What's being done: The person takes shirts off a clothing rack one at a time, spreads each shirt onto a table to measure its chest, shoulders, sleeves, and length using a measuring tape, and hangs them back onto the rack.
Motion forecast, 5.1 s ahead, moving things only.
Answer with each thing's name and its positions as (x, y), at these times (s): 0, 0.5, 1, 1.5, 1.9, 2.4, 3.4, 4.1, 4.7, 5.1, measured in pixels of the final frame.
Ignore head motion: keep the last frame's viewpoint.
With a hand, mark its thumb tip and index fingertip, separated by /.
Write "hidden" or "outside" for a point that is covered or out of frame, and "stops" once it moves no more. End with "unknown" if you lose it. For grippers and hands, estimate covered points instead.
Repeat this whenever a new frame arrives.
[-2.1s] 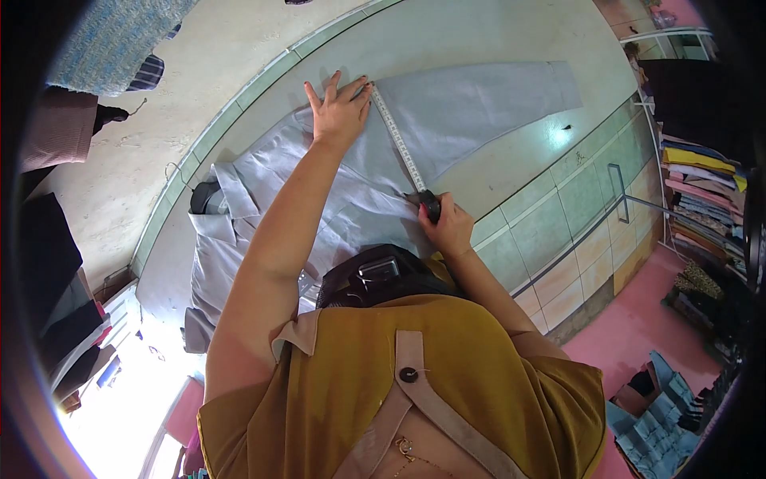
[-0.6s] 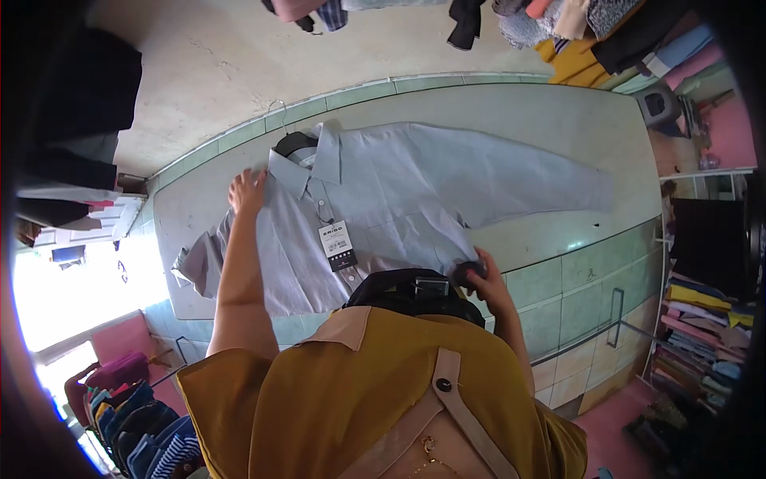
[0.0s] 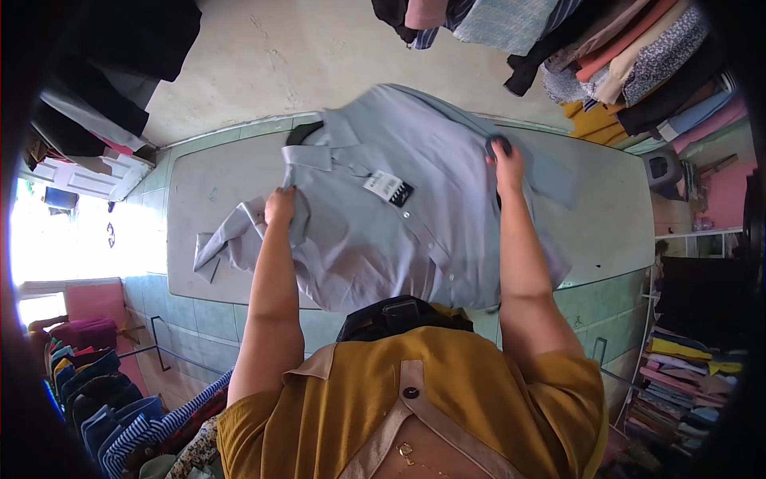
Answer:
light gray button-up shirt on hanger: (401, 216) (370, 221) (377, 223) (381, 202) (393, 205) (389, 211) (376, 208) (370, 207) stops
black and pink retractable tape measure: (499, 147) (519, 234) (515, 261) (532, 189) (578, 322) (520, 309) (378, 251) (374, 251) (283, 228) (304, 219)
left hand: (292, 186)/(282, 191) (226, 284)/(222, 288) (242, 253)/(236, 238) (263, 264)/(257, 247) (260, 265)/(250, 247) (255, 267)/(245, 248) (231, 216)/(213, 209) (233, 210)/(215, 203) (273, 226)/(281, 226) (235, 209)/(236, 208)
right hand: (493, 142)/(494, 143) (515, 233)/(516, 227) (514, 258)/(515, 254) (529, 186)/(536, 185) (574, 315)/(574, 313) (513, 307)/(517, 305) (369, 250)/(374, 247) (367, 247)/(369, 246) (279, 234)/(281, 222) (301, 226)/(307, 215)

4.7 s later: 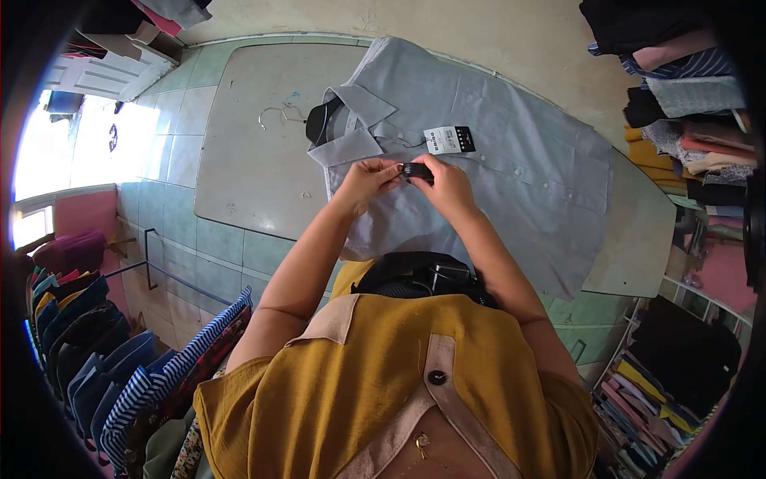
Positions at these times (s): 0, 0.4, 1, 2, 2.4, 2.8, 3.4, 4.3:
black and pink retractable tape measure: (418, 174) (428, 166) (430, 160) (486, 178) (509, 187) (527, 193) (550, 199) (595, 220)
left hand: (397, 165)/(402, 167) (332, 128)/(331, 128) (352, 152)/(340, 133) (363, 165)/(353, 135) (359, 166)/(355, 135) stops
right hand: (411, 179)/(417, 166) (423, 173)/(433, 163) (426, 167)/(435, 157) (480, 182)/(489, 173) (503, 191)/(511, 181) (521, 196)/(529, 188) (545, 204)/(552, 196) (591, 224)/(596, 217)

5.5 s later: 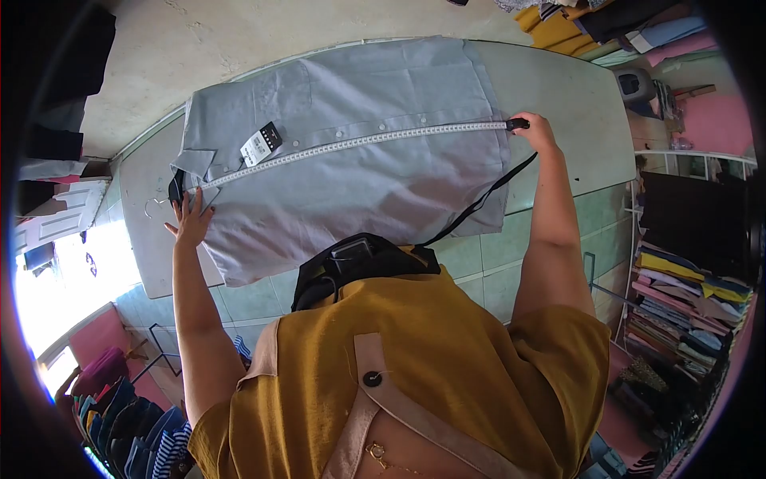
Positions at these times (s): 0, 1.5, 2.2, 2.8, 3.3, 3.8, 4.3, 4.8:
light gray button-up shirt on hanger: (335, 156) (335, 156) (335, 156) (335, 156) (337, 150) (334, 152) (294, 151) (188, 229)
black and pink retractable tape measure: (517, 125) (519, 124) (520, 124) (519, 124) (532, 108) (589, 89) (521, 98) (500, 71)
right hand: (516, 131)/(514, 120) (516, 133)/(513, 120) (516, 134)/(514, 120) (515, 133)/(514, 119) (529, 114)/(533, 99) (579, 83)/(587, 90) (505, 79)/(525, 77) (366, 78)/(372, 63)

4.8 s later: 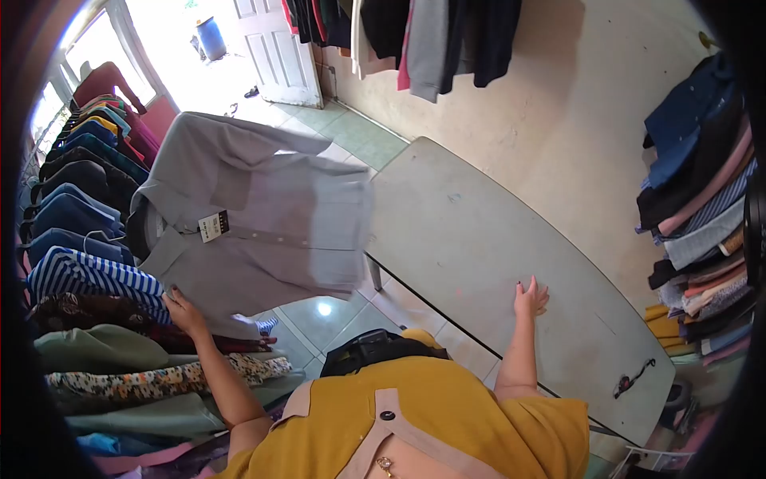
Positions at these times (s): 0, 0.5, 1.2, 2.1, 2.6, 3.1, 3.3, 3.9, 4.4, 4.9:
light gray button-up shirt on hanger: (263, 228) (229, 215) (249, 147) (336, 108) (328, 14) outside outside (203, 22) stops
olive green button-up shirt on hanger: hidden outside outside outside outside outside outside outside outside (384, 73)
left hand: (172, 286)/(166, 289) (186, 223)/(181, 217) (201, 113)/(201, 110) outside/(328, 1) (303, 23)/(313, 16) (283, 92)/(291, 93) (283, 96)/(291, 96) (284, 104)/(291, 104) (289, 101)/(295, 101) (289, 97)/(296, 96)
right hand: (519, 286)/(536, 277) (429, 178)/(443, 161) (271, 90)/(268, 76) (257, 19)/(265, 10) outside unknown

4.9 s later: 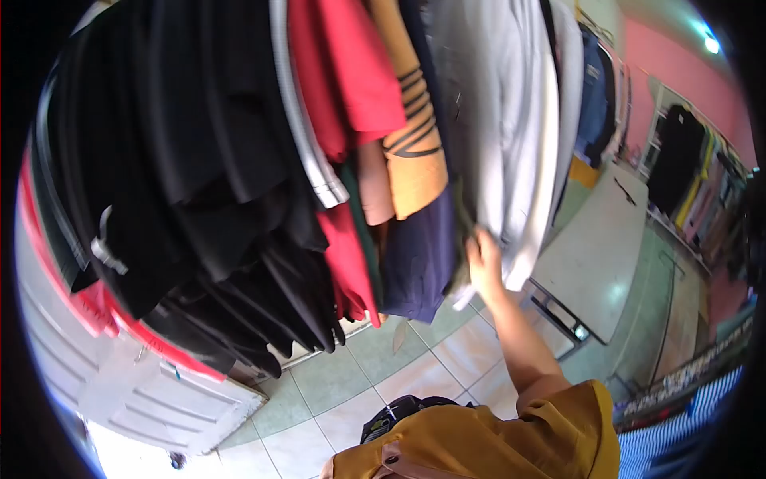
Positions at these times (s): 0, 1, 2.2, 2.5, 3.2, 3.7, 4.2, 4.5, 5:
olive green button-up shirt on hanger: (461, 239) (586, 423) (681, 298) (678, 262) (638, 236) (614, 260) (616, 254) stops
left hand: (340, 406)/(331, 400) (612, 362)/(611, 358) (661, 291)/(658, 294) (670, 279)/(668, 281) (642, 263)/(640, 259) (628, 268)/(620, 259) (618, 273)/(613, 266) (607, 289)/(600, 285) (641, 246)/(637, 243)
right hand: (469, 243)/(470, 229) (673, 412)/(675, 408) (717, 277)/(718, 274) (711, 229)/(711, 226) (645, 178)/(646, 169) (625, 226)/(620, 214) (620, 221)/(614, 210) (627, 207)/(624, 200) (640, 202)/(638, 197)

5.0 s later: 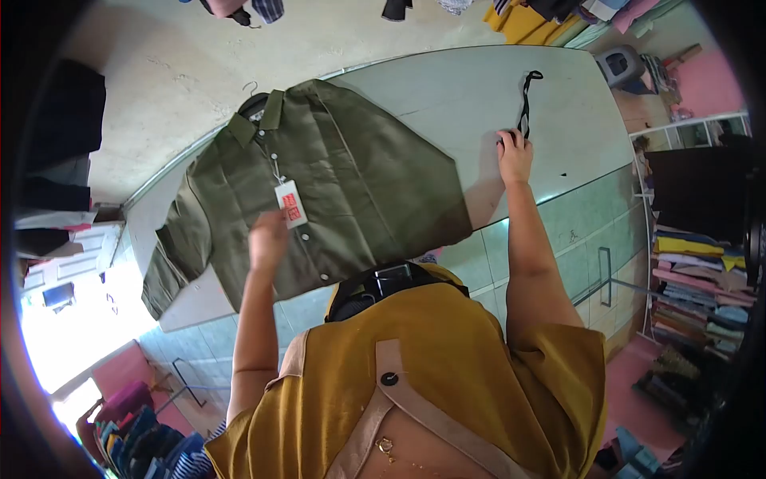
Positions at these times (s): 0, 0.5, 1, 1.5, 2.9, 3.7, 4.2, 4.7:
black and pink retractable tape measure: (512, 140) (610, 241) (602, 255) (548, 136) (376, 193) (261, 171) (219, 193) (229, 187)
olive green button-up shirt on hanger: (293, 198) (304, 203) (314, 197) (304, 200) (288, 203) stops
left hand: (285, 225)/(281, 213) (455, 178)/(443, 176) (500, 110)/(489, 93) (322, 237)/(305, 225) (244, 287)/(227, 270) (186, 230)/(177, 220) (221, 203)/(223, 202) (206, 208)/(204, 206)
right hand: (500, 146)/(502, 133) (614, 235)/(615, 229) (607, 247)/(609, 245) (542, 137)/(532, 120) (377, 191)/(376, 175) (260, 177)/(259, 163) (227, 198)/(219, 189) (236, 190)/(230, 182)

